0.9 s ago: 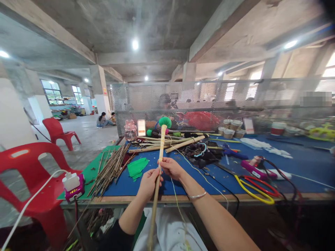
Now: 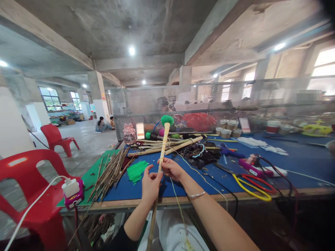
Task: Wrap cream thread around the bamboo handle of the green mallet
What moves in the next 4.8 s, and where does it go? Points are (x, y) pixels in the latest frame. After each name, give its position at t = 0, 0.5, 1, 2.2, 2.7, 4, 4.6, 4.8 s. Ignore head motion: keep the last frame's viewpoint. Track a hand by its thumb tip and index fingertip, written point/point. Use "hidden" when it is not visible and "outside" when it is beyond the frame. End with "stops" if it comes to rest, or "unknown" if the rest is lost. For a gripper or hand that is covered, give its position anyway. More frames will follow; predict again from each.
left hand: (162, 171)/(154, 166) (165, 171)/(155, 164) (164, 173)/(153, 164) (162, 169)/(151, 163) (159, 169)/(150, 162) (162, 172)/(158, 168) (161, 170)/(159, 171) (160, 169)/(160, 170)
right hand: (161, 164)/(160, 163) (160, 165)/(161, 164) (157, 169)/(159, 166) (157, 168)/(158, 165) (160, 166)/(159, 163) stops

